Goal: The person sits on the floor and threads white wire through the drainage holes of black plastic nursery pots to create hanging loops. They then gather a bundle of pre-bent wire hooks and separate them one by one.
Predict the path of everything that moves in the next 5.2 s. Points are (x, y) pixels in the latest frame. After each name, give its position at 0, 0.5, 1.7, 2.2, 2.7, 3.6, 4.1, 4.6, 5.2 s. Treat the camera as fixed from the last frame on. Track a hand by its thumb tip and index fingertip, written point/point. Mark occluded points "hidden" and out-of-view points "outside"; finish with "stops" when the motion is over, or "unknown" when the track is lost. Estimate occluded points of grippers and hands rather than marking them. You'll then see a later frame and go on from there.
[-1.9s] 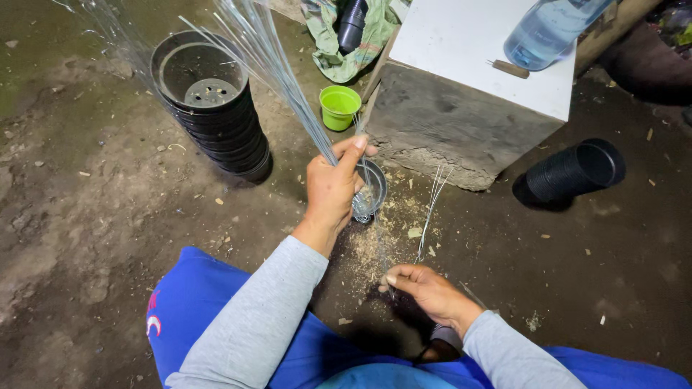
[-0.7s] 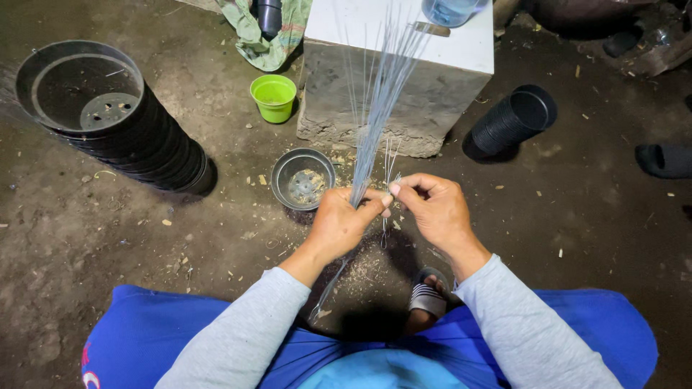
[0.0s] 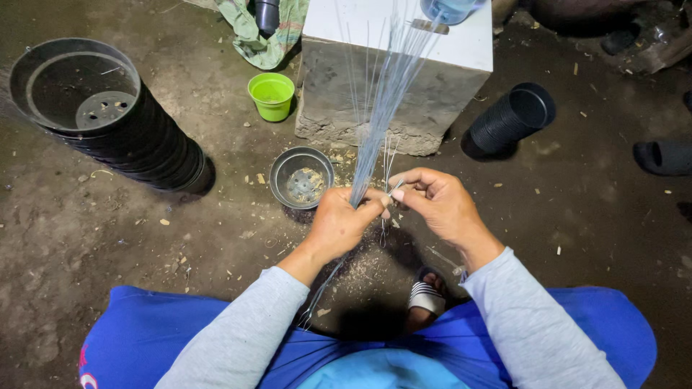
bundle of silver wire hangers: (368, 162) (407, 172) (347, 118) (338, 130) (365, 135) (346, 138) (331, 135) (334, 147) (285, 150)
thin silver wire hanger: (344, 259) (366, 238) (376, 201) (434, 201) (360, 219) stops
left hand: (383, 203)/(388, 205) (398, 217)/(398, 218) (386, 160)/(383, 159) (357, 171)/(364, 166) (375, 175)/(385, 169) (371, 185)/(371, 175) (372, 183)/(370, 171) (359, 179)/(360, 172) (333, 160)/(334, 153)
right hand: (399, 193)/(392, 184) (415, 212)/(414, 206) (392, 224)/(387, 226) (434, 188)/(447, 175) (388, 234)/(383, 226) (410, 214)/(404, 212) (413, 199)/(405, 202) (389, 205)/(373, 205) (390, 208)/(375, 217)

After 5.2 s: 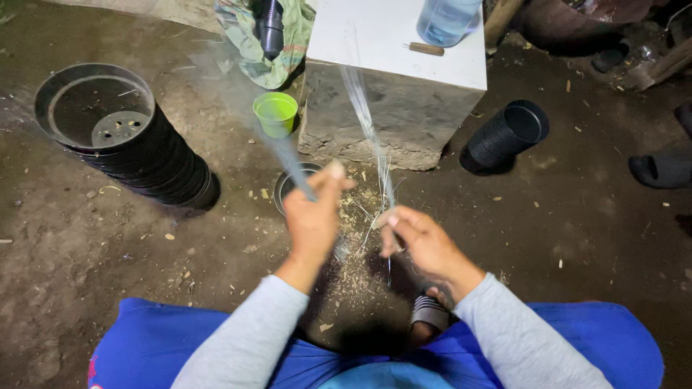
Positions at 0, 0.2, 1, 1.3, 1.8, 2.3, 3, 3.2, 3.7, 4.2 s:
bundle of silver wire hangers: (292, 164) (319, 155) (258, 140) (310, 149) (349, 168) (351, 167) (365, 175) (368, 176) (402, 193) (396, 187)
thin silver wire hanger: (378, 157) (355, 176) (323, 220) (329, 245) (349, 259) (350, 257) (349, 261) (350, 262) (353, 249) (361, 250)
left hand: (336, 173)/(338, 167) (355, 186)/(355, 173) (309, 159)/(318, 163) (345, 181)/(350, 179) (377, 205)/(382, 204) (380, 204)/(385, 203) (387, 212)/(388, 216) (385, 214)/(388, 215) (395, 230)/(391, 230) (389, 220)/(386, 224)
right hand: (391, 218)/(377, 227) (374, 236)/(360, 243) (335, 292)/(328, 298) (375, 222)/(373, 191) (394, 206)/(394, 164) (395, 205)/(396, 168) (396, 196)/(394, 198) (398, 199)/(397, 204) (409, 226)/(405, 223) (393, 219)/(407, 220)

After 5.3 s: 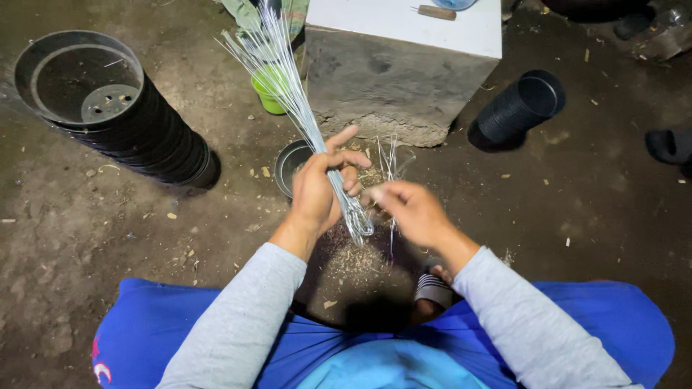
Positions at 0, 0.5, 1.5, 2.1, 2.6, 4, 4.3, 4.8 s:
bundle of silver wire hangers: (311, 132) (323, 141) (315, 144) (313, 142) (311, 143) (311, 132) (227, 105) (315, 139)
thin silver wire hanger: hidden hidden (339, 154) (344, 159) (344, 160) (345, 155) (375, 141) (359, 137)
left hand: (339, 156)/(354, 129) (371, 178)/(368, 149) (364, 174)/(364, 164) (364, 174)/(368, 165) (368, 179)/(372, 169) (363, 173)/(368, 160) (294, 129)/(300, 117) (363, 163)/(361, 148)
right hand: (376, 195)/(370, 193) (382, 199)/(383, 194) (395, 198)/(392, 187) (396, 193)/(394, 189) (398, 191)/(394, 191) (404, 193)/(403, 193) (455, 177)/(452, 172) (385, 193)/(379, 196)

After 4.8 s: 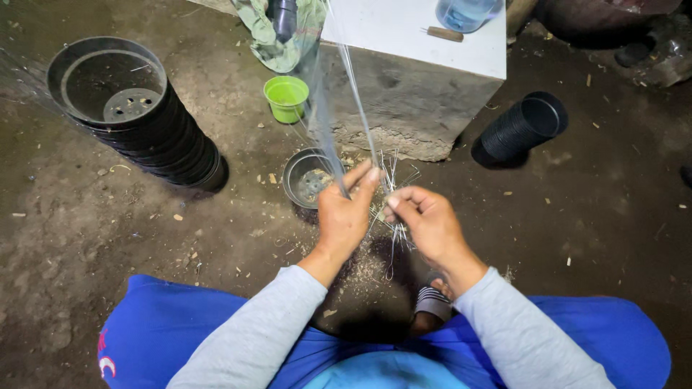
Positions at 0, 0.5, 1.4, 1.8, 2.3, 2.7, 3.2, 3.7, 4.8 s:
bundle of silver wire hangers: (329, 146) (256, 130) (337, 146) (381, 167) (394, 171) (410, 196) (408, 196) (377, 155) (341, 146)
thin silver wire hanger: (370, 146) (331, 174) (340, 228) (354, 241) (341, 228) (339, 231) (339, 233) (372, 225) hidden
left hand: (373, 171)/(372, 156) (316, 140)/(327, 139) (362, 178)/(367, 178) (392, 200)/(392, 205) (394, 201)/(394, 199) (396, 216)/(390, 212) (390, 215)/(389, 208) (379, 181)/(381, 180) (374, 182)/(379, 159)
right hand: (392, 200)/(386, 204) (365, 241)/(360, 248) (389, 191)/(384, 180) (402, 185)/(398, 187) (406, 196)/(403, 196) (411, 216)/(405, 205) (405, 212)/(403, 202) (392, 201)/(399, 184) (380, 212)/(377, 204)

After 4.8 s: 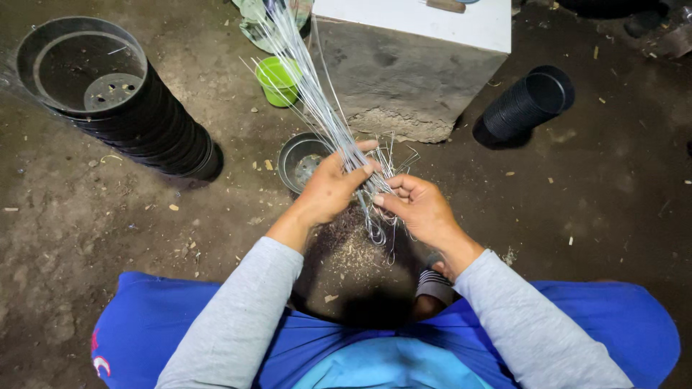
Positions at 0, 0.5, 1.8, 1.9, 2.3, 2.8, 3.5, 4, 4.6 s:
bundle of silver wire hangers: (335, 130) (336, 134) (339, 132) (338, 131) (300, 112) (313, 127) (238, 106) (273, 115) (367, 140)
thin silver wire hanger: hidden (361, 159) (367, 142) (368, 138) (353, 155) (377, 140) (323, 181) (329, 188) (351, 225)
left hand: (371, 168)/(376, 143) (373, 177)/(376, 153) (369, 172)/(372, 166) (362, 165)/(367, 158) (323, 133)/(325, 124) (360, 148)/(357, 134) (298, 117)/(308, 118) (324, 131)/(333, 133) (390, 181)/(393, 185)
right hand: (379, 199)/(375, 191) (391, 187)/(385, 190) (396, 185)/(395, 190) (399, 183)/(395, 188) (395, 198)/(390, 201) (397, 189)/(385, 196) (356, 245)/(350, 259) (353, 246)/(348, 230) (406, 171)/(408, 140)

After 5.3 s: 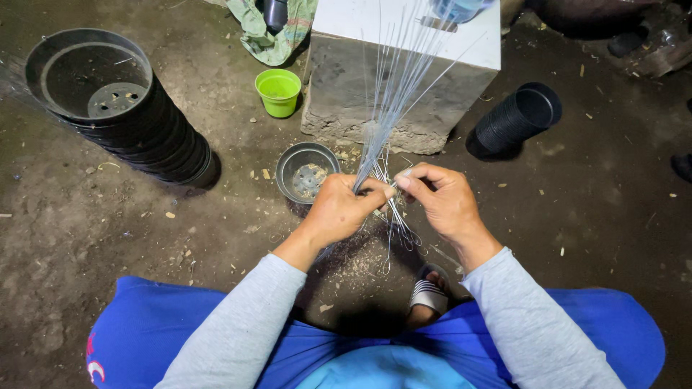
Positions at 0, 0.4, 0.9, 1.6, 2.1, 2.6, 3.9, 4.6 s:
bundle of silver wire hangers: (371, 155) (372, 159) (403, 176) (401, 173) (306, 123) (290, 127) (327, 145) (222, 101)
thin silver wire hanger: (348, 232) (346, 234) (346, 232) (356, 232) (350, 209) hidden hidden hidden
thin silver wire hanger: hidden hidden hidden hidden hidden hidden (356, 170) (399, 156)
left hand: (387, 194)/(390, 198) (386, 196)/(389, 199) (392, 210)/(391, 206) (387, 199)/(387, 198) (339, 142)/(343, 143) (314, 149)/(334, 129) (366, 183)/(370, 176) (286, 122)/(283, 112)
right hand: (401, 181)/(398, 184) (401, 186)/(399, 188) (408, 208)/(404, 204) (389, 198)/(404, 202) (357, 226)/(352, 225) (385, 187)/(383, 176) (388, 193)/(391, 195) (441, 177)/(439, 178)

